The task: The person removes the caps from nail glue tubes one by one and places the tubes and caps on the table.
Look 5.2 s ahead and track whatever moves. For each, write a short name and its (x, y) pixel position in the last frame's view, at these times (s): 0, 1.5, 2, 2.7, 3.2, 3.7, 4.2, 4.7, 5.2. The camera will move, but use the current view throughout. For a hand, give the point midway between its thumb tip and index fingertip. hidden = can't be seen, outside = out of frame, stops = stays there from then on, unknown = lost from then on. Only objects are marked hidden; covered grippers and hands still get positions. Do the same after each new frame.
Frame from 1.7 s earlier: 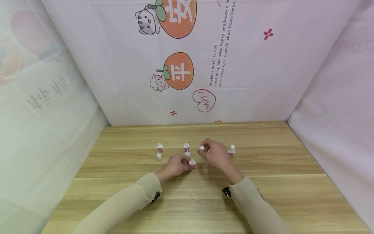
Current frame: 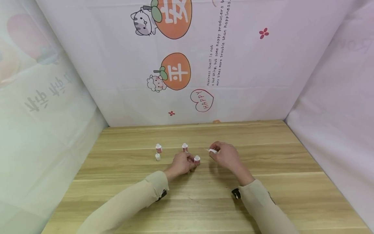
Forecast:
small nail glue tube with pink label: (197, 161) (206, 155) stops
white nail glue cap: (213, 151) (213, 156) (213, 156) (211, 157) (210, 158) (209, 159) stops
left hand: (200, 164) (210, 158) (212, 158) (206, 159) (201, 164) (196, 166) stops
right hand: (213, 151) (216, 156) (216, 157) (215, 158) (214, 159) (213, 160) (212, 161) (214, 161) (220, 158)

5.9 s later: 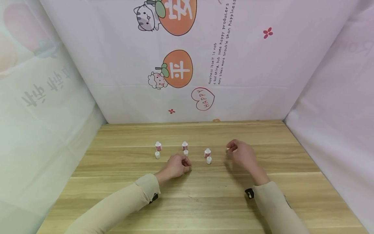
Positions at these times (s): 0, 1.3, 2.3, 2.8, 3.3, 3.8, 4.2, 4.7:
small nail glue tube with pink label: (228, 151) (229, 152) (222, 160) (218, 163) (210, 165) (206, 165) (201, 164) (195, 163)
right hand: (231, 150) (233, 149) (226, 158) (222, 161) (214, 161) (209, 161) (204, 161) (198, 160)

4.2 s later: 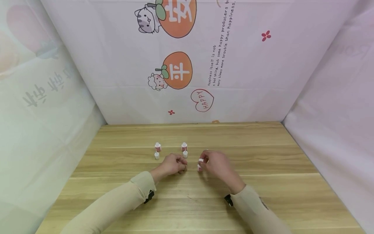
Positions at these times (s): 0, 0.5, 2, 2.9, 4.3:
small nail glue tube with pink label: (200, 165) (194, 164) (188, 161) stops
right hand: (204, 162) (197, 161) (191, 157) stops

